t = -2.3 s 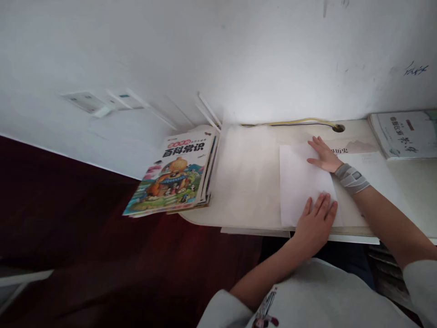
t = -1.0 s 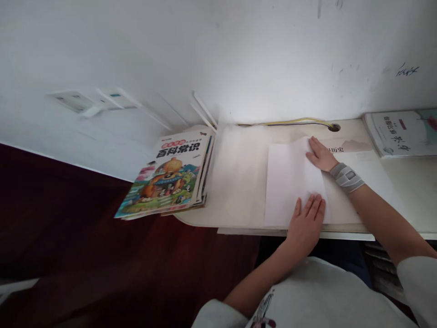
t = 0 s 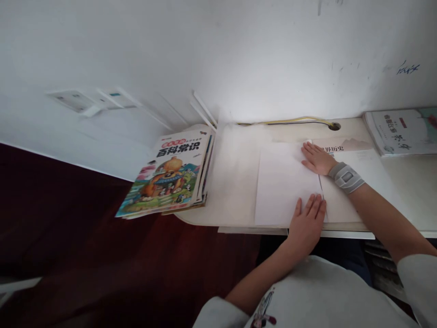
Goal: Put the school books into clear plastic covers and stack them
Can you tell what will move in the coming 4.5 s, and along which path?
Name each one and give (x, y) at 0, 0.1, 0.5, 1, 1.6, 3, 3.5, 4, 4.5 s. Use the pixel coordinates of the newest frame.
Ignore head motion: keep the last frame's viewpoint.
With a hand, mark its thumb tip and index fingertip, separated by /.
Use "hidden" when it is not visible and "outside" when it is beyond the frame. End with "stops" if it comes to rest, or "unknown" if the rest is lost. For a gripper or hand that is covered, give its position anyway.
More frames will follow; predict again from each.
pink history textbook: (324, 184) (323, 184) (323, 185) (321, 184) (357, 182) (330, 188) (329, 188) (326, 184) (324, 186)
clear plastic book cover: (322, 185) (322, 185) (321, 186) (324, 188) (362, 183) (332, 187) (331, 187) stops
left hand: (318, 219)/(324, 203) (319, 221)/(323, 204) (260, 193)/(248, 177) (268, 181)/(270, 168) (389, 160)/(382, 143) (296, 153)/(290, 155) (290, 154)/(288, 154) (308, 167)/(306, 150) (334, 202)/(329, 176)
right hand: (301, 163)/(299, 150) (300, 164)/(299, 151) (298, 165)/(299, 150) (298, 174)/(298, 161) (430, 181)/(406, 165) (370, 163)/(373, 164) (366, 157)/(362, 157) (356, 152)/(352, 149) (347, 153)/(345, 141)

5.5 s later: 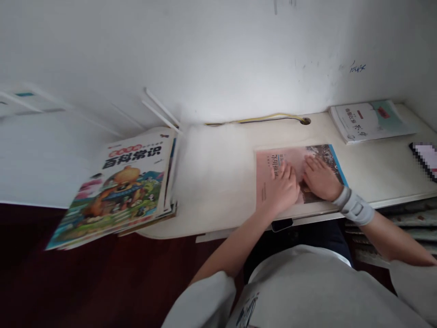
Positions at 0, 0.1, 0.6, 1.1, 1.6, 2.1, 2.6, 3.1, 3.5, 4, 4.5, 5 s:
left hand: (295, 183)/(292, 168) (298, 183)/(296, 167) (281, 163)/(270, 152) (270, 158)/(263, 151) (260, 153)/(258, 152) (262, 149)/(260, 148) (265, 149)/(258, 152) (285, 149)/(286, 151) (287, 148)/(287, 152) (285, 149)/(285, 151) (287, 155)/(286, 154) (273, 154)/(269, 154)
right hand: (304, 176)/(301, 164) (294, 181)/(293, 167) (316, 179)/(315, 163) (303, 160)/(301, 148) (326, 148)/(329, 136) (334, 140)/(335, 141) (324, 139)/(330, 149) (306, 147)/(304, 145) (304, 145)/(303, 149) (309, 144)/(313, 144) (297, 164)/(295, 150) (314, 159)/(314, 145)

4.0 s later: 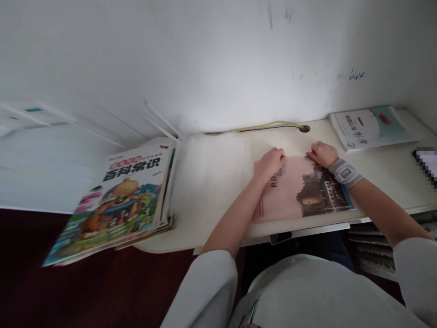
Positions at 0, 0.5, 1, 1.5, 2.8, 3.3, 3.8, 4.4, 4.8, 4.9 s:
pink history textbook: (300, 188) (300, 188) (301, 190) (306, 196) (358, 149) (380, 126) (380, 121) (369, 134) stops
clear plastic book cover: (300, 188) (300, 188) (301, 190) (306, 196) (358, 149) (380, 126) (380, 121) (369, 134) stops
left hand: (284, 158)/(284, 160) (287, 165)/(285, 163) (272, 163)/(269, 163) (263, 158)/(258, 167) (317, 151)/(315, 141) (340, 133)/(339, 126) (350, 133)/(348, 127) (242, 181)/(236, 169) (240, 203)/(243, 192) (238, 201)/(242, 192)
right hand: (308, 153)/(312, 152) (296, 174)/(294, 159) (314, 169)/(314, 153) (313, 169)/(313, 154) (378, 126)/(375, 129) (380, 146)/(378, 148) (378, 144)/(377, 148) (303, 181)/(299, 173) (274, 202)/(269, 188) (271, 205)/(266, 190)

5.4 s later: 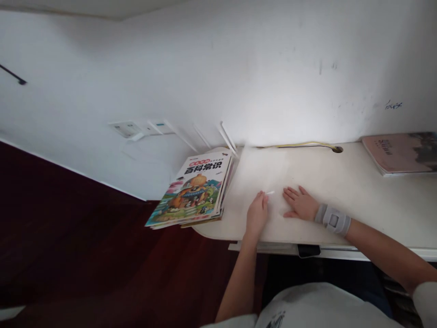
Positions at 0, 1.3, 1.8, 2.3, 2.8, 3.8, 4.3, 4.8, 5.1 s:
clear plastic book cover: (257, 190) (304, 192) (299, 194) (306, 192) stops
cartoon encyclopedia book with white back: (193, 187) (193, 187) (193, 187) (192, 191) (253, 129) (286, 187) stops
left hand: (266, 197)/(267, 193) (267, 209)/(259, 198) (261, 213)/(257, 204) (215, 196)/(213, 193) (220, 175)/(214, 168) (260, 197)/(257, 187) (268, 205)/(266, 194) (267, 203)/(264, 193) (264, 202)/(250, 189)
right hand: (283, 216)/(282, 196) (374, 218)/(358, 204) (362, 238)/(358, 208) (373, 219)/(375, 199) (364, 222)/(366, 202) (364, 221)/(362, 204) stops

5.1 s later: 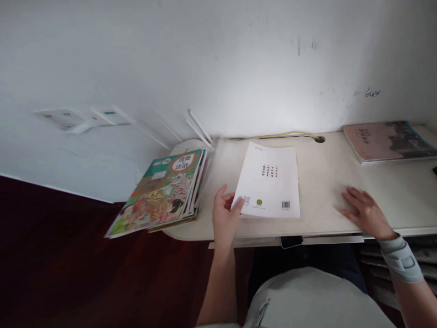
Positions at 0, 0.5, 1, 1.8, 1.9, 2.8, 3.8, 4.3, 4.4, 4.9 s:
cartoon encyclopedia book with white back: (268, 180) (272, 180) (272, 179) (285, 181) (287, 181) (288, 181) (294, 181) (294, 182) (293, 182) (297, 181)
left hand: (243, 199)/(227, 186) (244, 200)/(243, 200) (244, 203)/(243, 201) (327, 207)/(330, 198) (328, 209)/(331, 200) (326, 209)/(332, 201) (338, 208)/(340, 199) (333, 214)/(337, 207) (335, 213)/(337, 207) (315, 193)/(314, 177)
right hand: (343, 211)/(342, 194) (343, 210)/(343, 194) (342, 209)/(342, 194) (342, 204)/(345, 190) (342, 204)/(344, 191) (350, 198)/(348, 201) (355, 197)/(350, 198) (347, 197)/(347, 188) (347, 198)/(347, 187) (344, 199)/(344, 189)

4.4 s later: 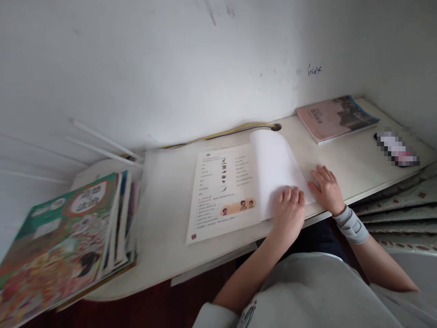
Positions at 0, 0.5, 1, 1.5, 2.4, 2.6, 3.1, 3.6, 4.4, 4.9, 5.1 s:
cartoon encyclopedia book with white back: (250, 185) (252, 184) (255, 185) (257, 185) (259, 183) (259, 182) (260, 181) (261, 180) (271, 178) stops
left hand: (302, 203)/(304, 195) (277, 189)/(274, 171) (285, 192)/(280, 176) (273, 174)/(266, 156) (278, 157)/(267, 142) (235, 175)/(227, 160) (198, 199)/(193, 189) (199, 200)/(199, 193) (205, 202)/(206, 197) (216, 206)/(211, 195) (220, 222)/(208, 198)
right hand: (311, 183)/(310, 172) (309, 184)/(308, 174) (314, 189)/(314, 175) (314, 188)/(313, 176) (315, 187)/(313, 175) (313, 185)/(314, 171) (262, 191)/(261, 180) (268, 188)/(265, 171) (279, 186)/(274, 168) (327, 156)/(327, 152) (327, 158)/(327, 155)

